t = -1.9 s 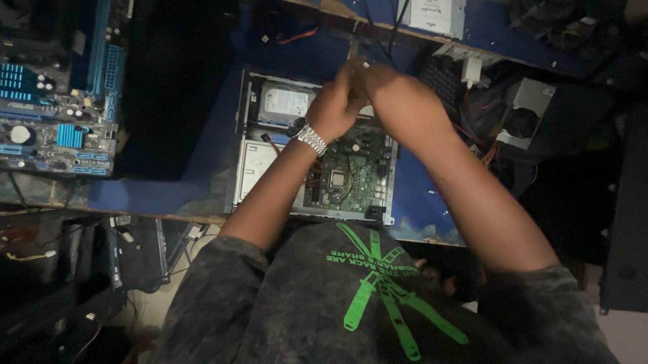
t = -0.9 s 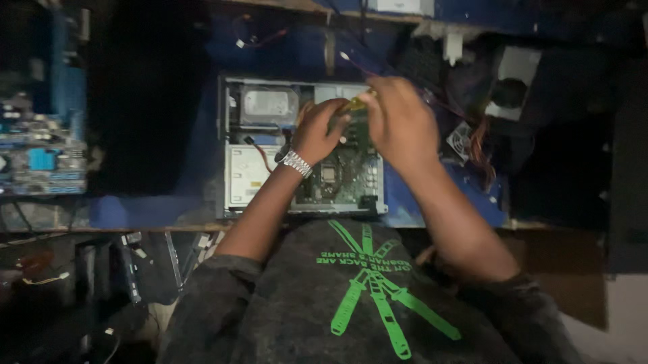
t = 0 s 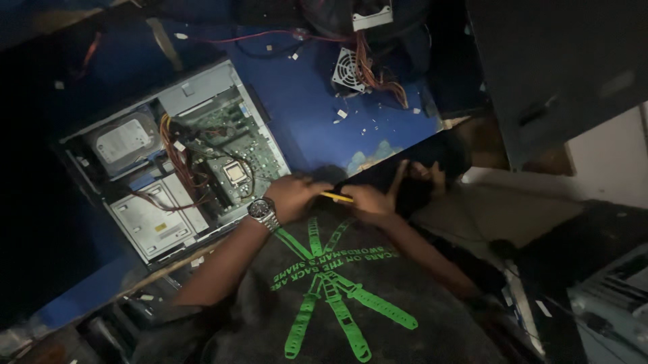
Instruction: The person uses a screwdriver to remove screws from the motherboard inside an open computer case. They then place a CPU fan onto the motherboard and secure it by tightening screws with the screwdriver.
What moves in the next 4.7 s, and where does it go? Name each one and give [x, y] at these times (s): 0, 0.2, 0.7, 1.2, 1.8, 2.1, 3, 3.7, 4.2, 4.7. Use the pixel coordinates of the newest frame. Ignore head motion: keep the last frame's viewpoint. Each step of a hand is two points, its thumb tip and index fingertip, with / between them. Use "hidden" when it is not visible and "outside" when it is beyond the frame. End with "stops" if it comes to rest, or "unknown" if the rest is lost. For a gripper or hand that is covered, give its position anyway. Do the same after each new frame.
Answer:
long yellow screwdriver: [337, 197] [343, 186] [372, 133] [364, 130] [362, 130] [331, 162] [261, 212] [259, 217] stops
left hand: [313, 201]/[329, 186] [321, 192]/[338, 176] [270, 192]/[270, 184] [274, 191]/[272, 184] [273, 189]/[273, 182] [295, 182]/[296, 173] [235, 199]/[231, 198] [188, 191]/[189, 182] [185, 195]/[186, 187] [185, 198]/[185, 191]
right hand: [334, 202]/[337, 196] [334, 190]/[337, 185] [371, 131]/[375, 115] [366, 125]/[367, 114] [367, 128]/[367, 120] [337, 153]/[331, 150] [274, 230]/[271, 219] [285, 237]/[284, 223] stops

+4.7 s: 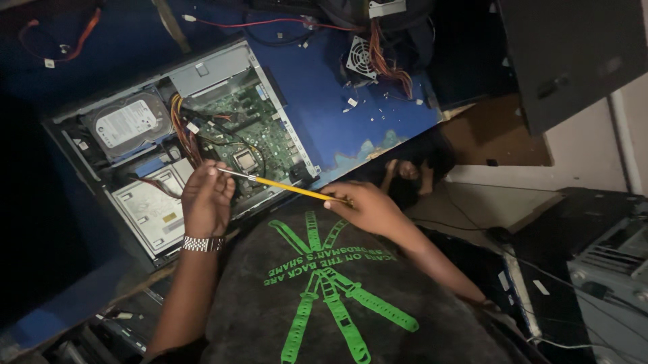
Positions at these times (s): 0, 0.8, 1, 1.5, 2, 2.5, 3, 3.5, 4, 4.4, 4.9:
long yellow screwdriver: [294, 189] [278, 189] [277, 185] [281, 187] [282, 192] [288, 205] [302, 206] [267, 162] [246, 131] [244, 126] [241, 128]
small metal screw: [217, 168] [185, 168] [181, 169] hidden hidden hidden hidden hidden hidden hidden hidden
left hand: [212, 172]/[211, 164] [182, 166]/[183, 162] [174, 169]/[180, 162] [183, 168]/[190, 164] [190, 170]/[197, 168] [200, 175]/[206, 169] [219, 180]/[238, 177] [217, 182]/[215, 176] [213, 172]/[212, 168] stops
right hand: [325, 206]/[321, 191] [337, 216]/[326, 194] [332, 206]/[327, 188] [332, 210]/[335, 197] [328, 215]/[331, 203] [329, 238]/[325, 221] [335, 229]/[335, 209] [296, 175]/[292, 157] [268, 146]/[263, 126] [263, 140]/[255, 122] [257, 144]/[246, 128]

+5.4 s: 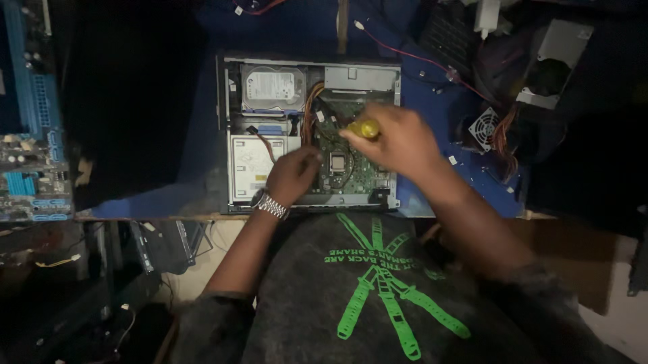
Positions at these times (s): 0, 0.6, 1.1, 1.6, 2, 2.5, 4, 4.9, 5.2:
long yellow screwdriver: [359, 129] [340, 125] [335, 117] [355, 114] [413, 149] [407, 197] [375, 225] [376, 214] [379, 213]
left hand: [320, 159]/[319, 152] [339, 125]/[344, 108] [335, 126]/[332, 106] [349, 134]/[345, 110] [331, 137]/[328, 134] [334, 134]/[333, 134] [305, 165]/[308, 159] [302, 164]/[307, 157] [296, 154]/[303, 151]
right hand: [343, 138]/[364, 126] [354, 135]/[336, 111] [326, 133]/[331, 106] [370, 117]/[360, 91] [436, 172]/[443, 155] [430, 220]/[428, 209] [406, 262]/[403, 249] [413, 248]/[410, 240] [429, 241]/[424, 226]

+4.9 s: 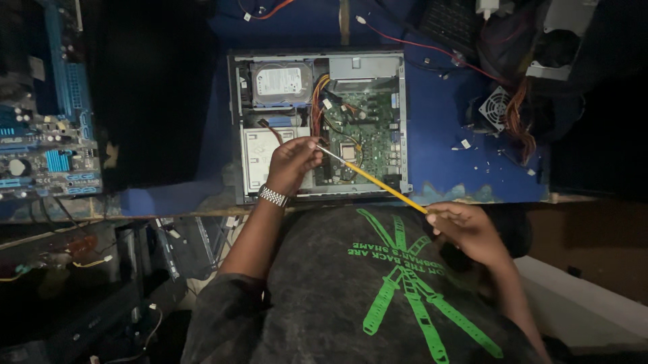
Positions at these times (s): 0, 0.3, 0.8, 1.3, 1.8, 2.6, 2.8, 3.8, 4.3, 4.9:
long yellow screwdriver: [390, 189] [391, 184] [443, 148] [396, 91] [372, 75] [364, 83] [363, 83] [350, 78] [347, 96] [345, 104]
left hand: [313, 143]/[317, 138] [307, 135]/[314, 132] [339, 119]/[354, 125] [358, 101]/[366, 88] [348, 95]/[352, 87] [342, 105]/[347, 97] [341, 105]/[345, 98] [339, 103]/[342, 93] [344, 108]/[345, 92] [356, 108]/[354, 90]
right hand: [430, 220]/[426, 214] [444, 207]/[438, 194] [490, 189]/[494, 172] [398, 89]/[403, 65] [367, 68]/[371, 49] [361, 73]/[361, 55] [359, 73]/[359, 57] [345, 93]/[338, 76] [342, 98]/[350, 81] [338, 88]/[373, 89]

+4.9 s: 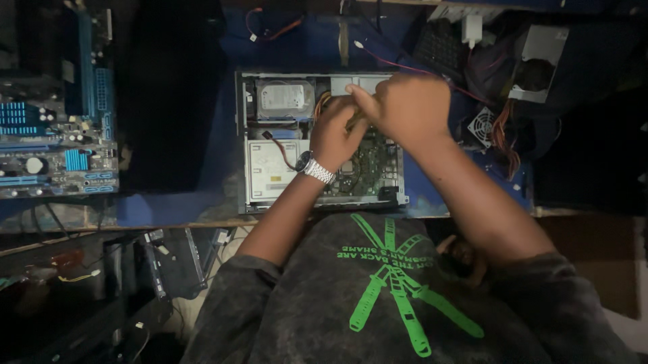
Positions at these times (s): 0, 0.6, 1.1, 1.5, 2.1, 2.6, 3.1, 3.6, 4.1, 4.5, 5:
long yellow screwdriver: [356, 116] [358, 121] [361, 108] [364, 119] [304, 182] [317, 166] stops
black and yellow power cable: hidden hidden hidden [372, 142] [373, 134] [385, 114] [380, 137] stops
left hand: [365, 120]/[364, 103] [366, 130]/[365, 117] [356, 119]/[362, 100] [366, 126]/[367, 111] [312, 187]/[307, 179] [322, 170]/[315, 165] [318, 172]/[310, 168] [320, 173]/[312, 170] stops
right hand: [353, 100]/[384, 103] [357, 109]/[372, 104] [372, 113]/[368, 88] [383, 134]/[375, 123] [366, 184]/[365, 178] [404, 126]/[394, 120] [397, 176]/[389, 173] [396, 179]/[392, 177] [394, 181]/[388, 179] [380, 176]/[380, 173] [390, 182]/[385, 177]

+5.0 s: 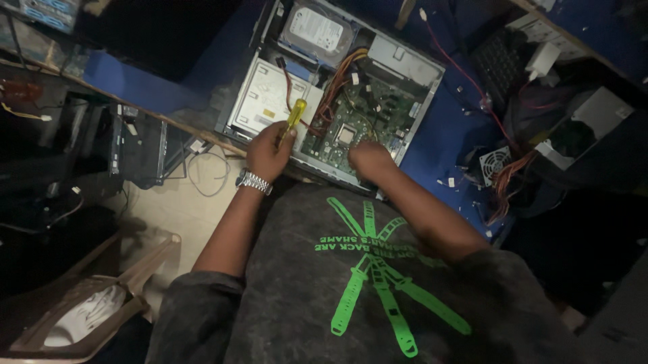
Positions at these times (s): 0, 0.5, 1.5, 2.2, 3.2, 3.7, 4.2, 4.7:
long yellow screwdriver: [295, 117] [320, 131] [335, 145] [335, 141] [332, 140] [333, 142] [321, 135] [280, 122]
silver fan grille: [495, 166] [495, 166] [489, 162] [429, 146] [435, 142] stops
black CPU fan with heatsink: hidden hidden hidden [494, 169] [486, 169] [492, 154] [461, 167] [339, 141]
black and yellow power cable: [371, 118] [369, 131] [369, 131] [369, 131] [369, 131] [369, 131] [369, 131] hidden
left hand: [293, 131]/[288, 124] [313, 140]/[310, 130] [330, 152]/[327, 148] [329, 149]/[325, 148] [328, 146]/[325, 143] [330, 146]/[327, 143] [316, 143]/[318, 127] [274, 146]/[286, 132]
right hand: [358, 172]/[357, 164] [426, 153]/[425, 149] [473, 170]/[527, 143] [425, 152]/[453, 119] [475, 167]/[485, 152] [470, 165]/[513, 140] [437, 181]/[503, 161] [332, 164]/[354, 113]

